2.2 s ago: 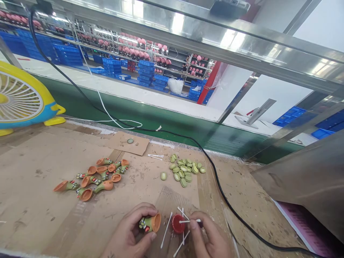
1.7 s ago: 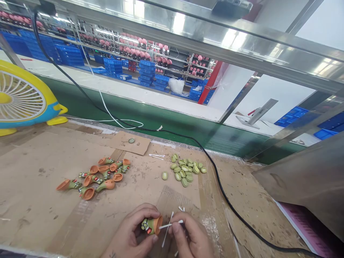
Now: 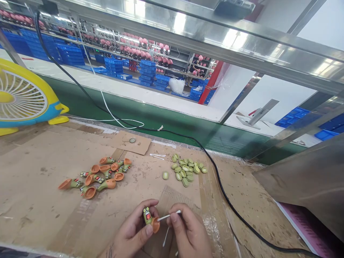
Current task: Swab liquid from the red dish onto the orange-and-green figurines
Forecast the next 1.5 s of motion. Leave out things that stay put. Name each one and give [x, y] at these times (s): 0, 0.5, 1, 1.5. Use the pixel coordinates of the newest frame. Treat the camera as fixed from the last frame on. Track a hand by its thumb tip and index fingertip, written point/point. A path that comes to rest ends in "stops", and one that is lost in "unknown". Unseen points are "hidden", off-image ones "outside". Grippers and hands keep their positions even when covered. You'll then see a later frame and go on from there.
white cotton swab: [168, 216] [196, 217] [189, 223] [189, 223]
right hand: [173, 211]/[167, 221] [200, 214]/[194, 217] [199, 190]/[194, 186] [198, 189]/[194, 180]

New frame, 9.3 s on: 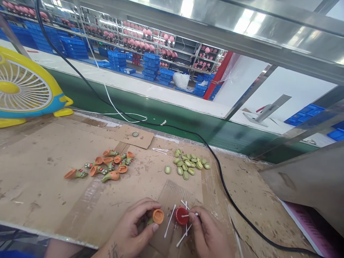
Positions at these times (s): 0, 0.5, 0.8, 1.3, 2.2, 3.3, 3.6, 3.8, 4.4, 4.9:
orange-and-green figurine: [156, 217] [157, 219] [157, 219] [152, 213] [153, 217] [148, 209] [150, 209] [152, 212] [154, 215] [153, 212]
white cotton swab: [189, 215] [177, 220] [175, 218] [191, 217] [174, 221] [190, 214] [192, 214] [189, 215] [171, 217] [189, 214]
left hand: [157, 221]/[161, 209] [159, 222]/[162, 210] [158, 221]/[161, 210] [153, 217]/[156, 200] [155, 224]/[161, 211] [151, 215]/[152, 206] [151, 216]/[153, 199] [152, 217]/[155, 199] [153, 216]/[158, 198] [152, 211]/[155, 196]
right hand: [193, 213]/[188, 217] [184, 219]/[177, 225] [181, 218]/[174, 226] [195, 215]/[189, 222] [180, 221]/[173, 226] [192, 212]/[187, 218] [195, 213]/[190, 218] [195, 214]/[189, 219] [178, 217]/[172, 224] [203, 194]/[200, 190]

